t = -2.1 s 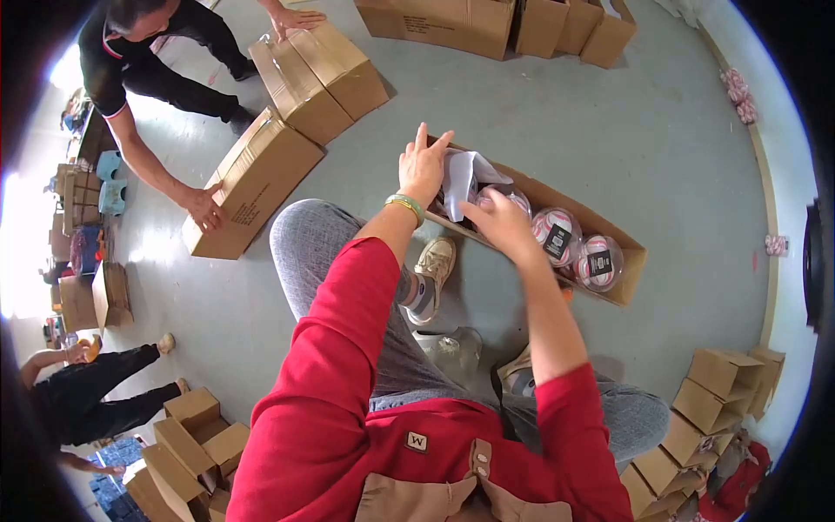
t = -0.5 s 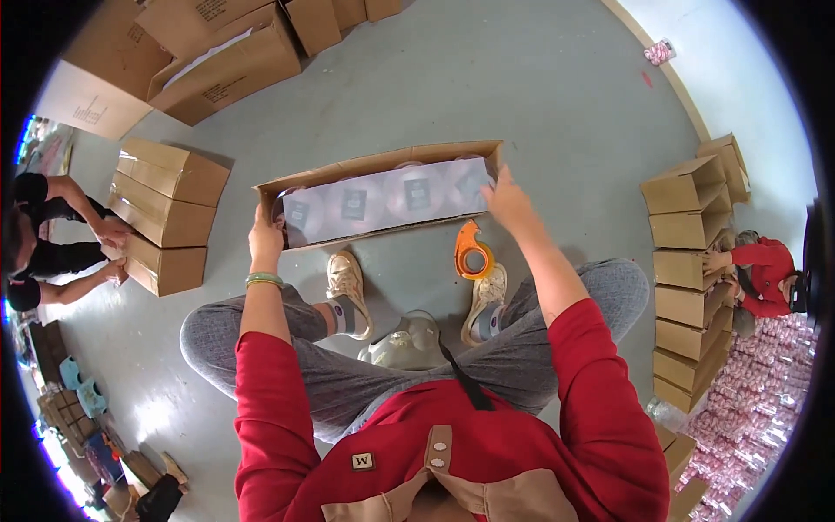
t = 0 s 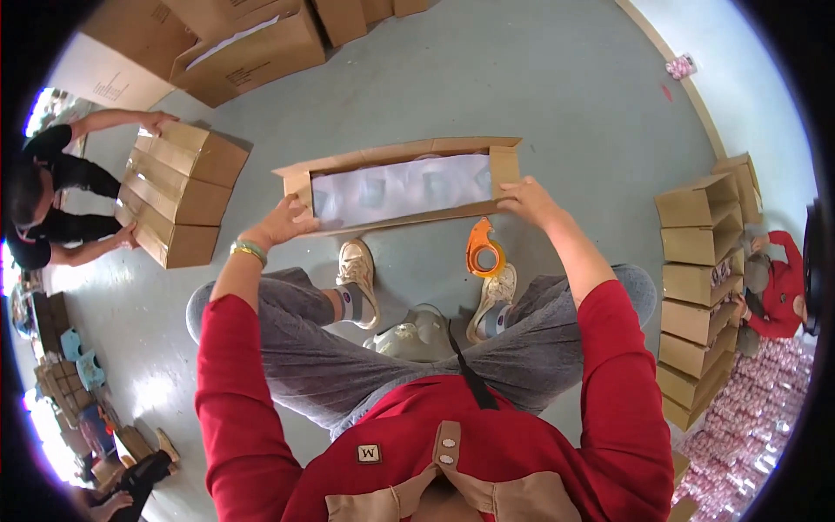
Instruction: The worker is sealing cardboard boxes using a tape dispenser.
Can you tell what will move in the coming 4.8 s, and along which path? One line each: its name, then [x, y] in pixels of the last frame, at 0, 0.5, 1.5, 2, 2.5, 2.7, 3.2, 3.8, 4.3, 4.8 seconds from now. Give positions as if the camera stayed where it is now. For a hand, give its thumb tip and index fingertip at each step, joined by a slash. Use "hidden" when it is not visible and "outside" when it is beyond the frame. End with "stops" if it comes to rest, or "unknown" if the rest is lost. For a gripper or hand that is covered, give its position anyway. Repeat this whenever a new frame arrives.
long cardboard box: [399, 187] [397, 182] [409, 202] [401, 202] [395, 205] [393, 208] [381, 200] [358, 206] [341, 210] [336, 214]
orange tape dispenser: [484, 251] [484, 251] [484, 251] [484, 251] [484, 251] [484, 251] [475, 275] [267, 194] stops
left hand: [312, 228]/[305, 206] [290, 219]/[287, 216] [307, 219]/[314, 199] [288, 211]/[294, 198] [278, 201]/[282, 193] [275, 203]/[279, 195] [287, 201]/[292, 190] [300, 199]/[306, 185] [269, 201]/[282, 198] [276, 192]/[281, 194]
right hand: [501, 216]/[499, 201] [506, 195]/[510, 191] [518, 206]/[509, 183] [497, 225]/[497, 180] [485, 202]/[503, 168] [499, 239]/[495, 252] [479, 288]/[494, 290] [318, 151]/[340, 165] [315, 163]/[335, 174] [320, 165]/[338, 178]

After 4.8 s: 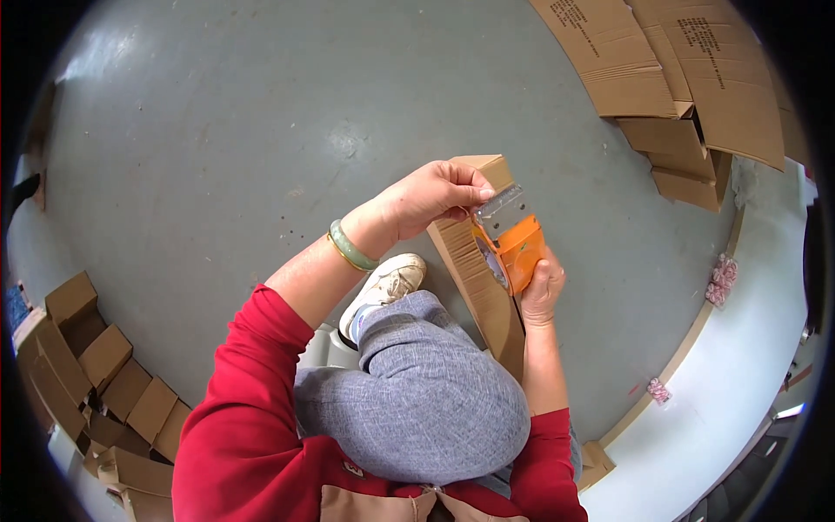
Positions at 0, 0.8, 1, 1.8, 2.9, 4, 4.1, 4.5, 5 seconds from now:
long cardboard box: [480, 271] [480, 271] [480, 271] [480, 271] [507, 279] [516, 326] stops
orange tape dispenser: [510, 241] [512, 238] [509, 236] [495, 216] [547, 354] [559, 445] [554, 442] [545, 406] [544, 398]
left hand: [491, 190]/[489, 199] [490, 182]/[488, 200] [494, 190]/[487, 200] [462, 161]/[457, 166] [452, 177]/[470, 149] [450, 301]/[517, 285] [449, 298]/[515, 281] [445, 291]/[512, 277] [449, 297]/[515, 283]
right hand: [547, 256]/[522, 253] [546, 276]/[521, 260] [545, 275]/[521, 263] [522, 234]/[533, 261] [545, 348]/[549, 358] [542, 433]/[544, 434] [537, 426]/[538, 427] [527, 378]/[525, 381] [524, 371]/[520, 374]

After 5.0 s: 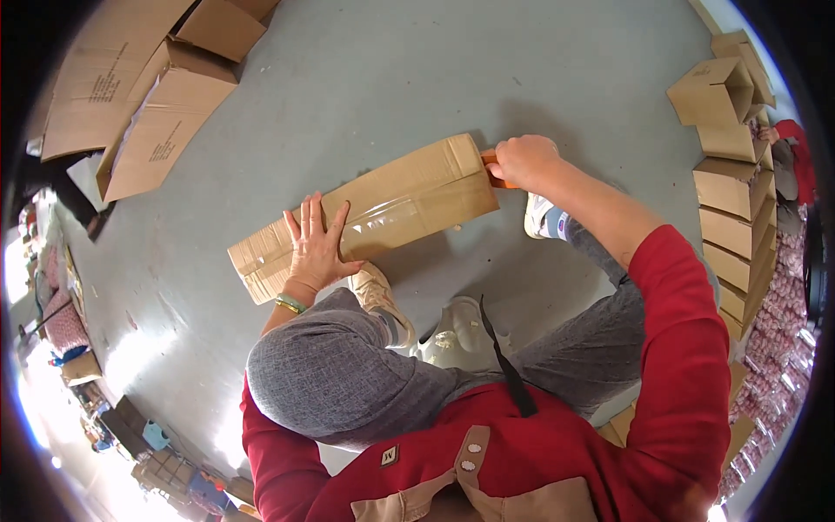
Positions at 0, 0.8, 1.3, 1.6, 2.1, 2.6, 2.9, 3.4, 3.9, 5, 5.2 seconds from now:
long cardboard box: [370, 215] [341, 229] [311, 244] [316, 242] [318, 240] [319, 238] [313, 241] [314, 237] [305, 252] [200, 278] [200, 278]
orange tape dispenser: [497, 167] [503, 161] [446, 172] [475, 159] [508, 147] [468, 158] [426, 185] [475, 167] [462, 160] [408, 148] [484, 136]
left hand: [360, 264]/[346, 200] [360, 258]/[344, 201] [300, 288]/[282, 240] [306, 285]/[287, 240] unknown
right hand: [500, 164]/[512, 165] [505, 157]/[523, 152] [444, 170]/[464, 162] [475, 158]/[494, 146] [515, 146]/[529, 124] [464, 155]/[485, 146] [429, 192]/[442, 184] [464, 185]/[477, 180] [431, 156]/[423, 161] [388, 161]/[401, 159] [473, 151]/[482, 135]

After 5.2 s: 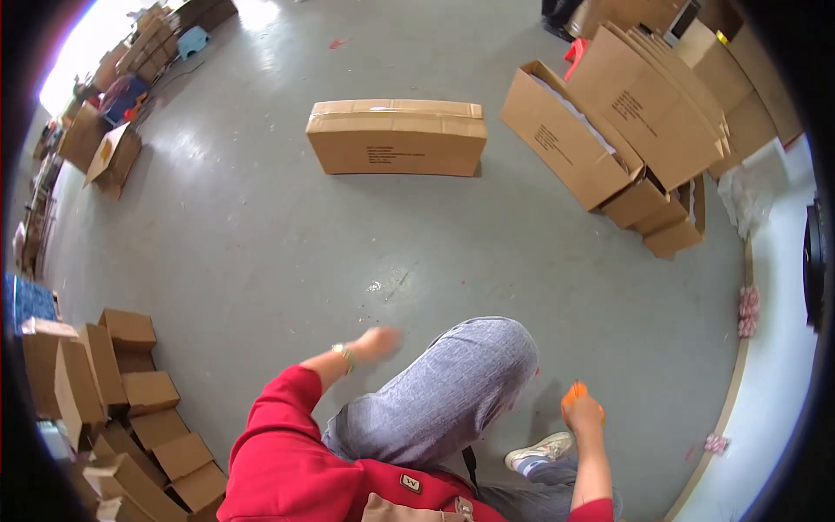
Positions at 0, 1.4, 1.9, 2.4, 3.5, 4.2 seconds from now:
orange tape dispenser: [577, 398] [587, 399] [575, 400] [601, 363] [645, 351] [624, 309]
gray plastic stool: [425, 439] [425, 439] [425, 439] [464, 390] hidden [468, 399]
left hand: [387, 339]/[386, 343] [324, 324]/[327, 327] unknown
right hand: [566, 395]/[575, 395] [583, 404]/[591, 404] [578, 403]/[584, 402] [599, 365]/[605, 370] [644, 360]/[652, 364] [630, 318]/[637, 320]

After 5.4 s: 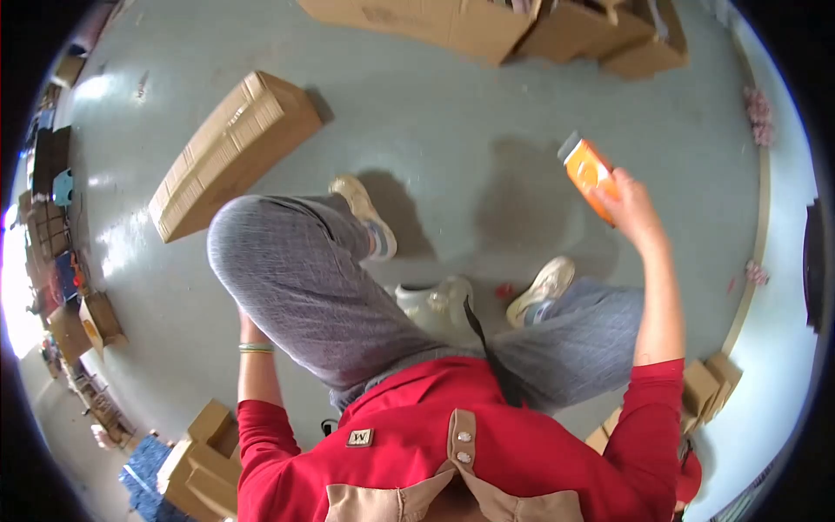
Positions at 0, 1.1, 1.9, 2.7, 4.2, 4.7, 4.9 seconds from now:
orange tape dispenser: [591, 176] outside [323, 10] [178, 82] [488, 199] [551, 256] [647, 268]
long cardboard box: outside outside outside [553, 153] [509, 187] [509, 187] [503, 177]
long cardboard box: hidden hidden hidden [641, 31] [563, 126] stops
left hand: [240, 273]/[251, 261] outside [318, 11]/[328, 5] [159, 75]/[175, 69] [490, 209]/[485, 186] [514, 282]/[528, 256] [425, 169]/[417, 126]
right hand: [597, 187]/[612, 183] [395, 28]/[424, 9] unknown

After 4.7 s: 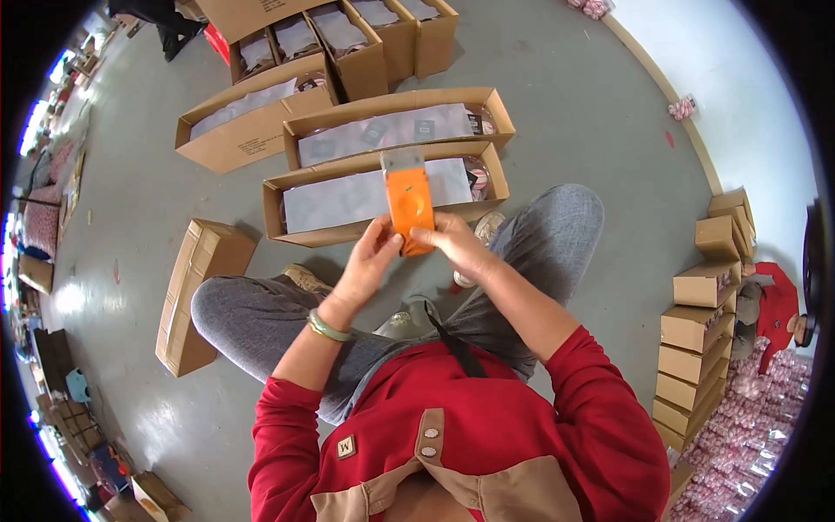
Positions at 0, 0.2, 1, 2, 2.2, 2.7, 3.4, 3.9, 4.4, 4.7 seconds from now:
orange tape dispenser: [410, 202] [490, 149] [500, 163] [522, 176] [510, 183] [511, 174] [525, 169] [520, 219] stops
long cardboard box: [381, 196] [379, 196] [381, 211] [388, 210] [387, 213] [378, 216] stops
left hand: [397, 237]/[396, 215] [310, 216]/[289, 192] [278, 244]/[280, 245] [284, 247]/[278, 217] [280, 250]/[277, 221] [319, 266]/[312, 243] [317, 255]/[311, 220] [315, 251]/[311, 222] [318, 248]/[313, 219] [298, 257]/[300, 234]
right hand: [414, 229]/[408, 225] [484, 171]/[476, 170] [496, 182]/[500, 182] [518, 180]/[519, 178] [502, 191]/[503, 191] [503, 185]/[504, 183] [510, 175]/[510, 177] [506, 228]/[513, 233] [469, 202]/[474, 190] [480, 227]/[473, 204]

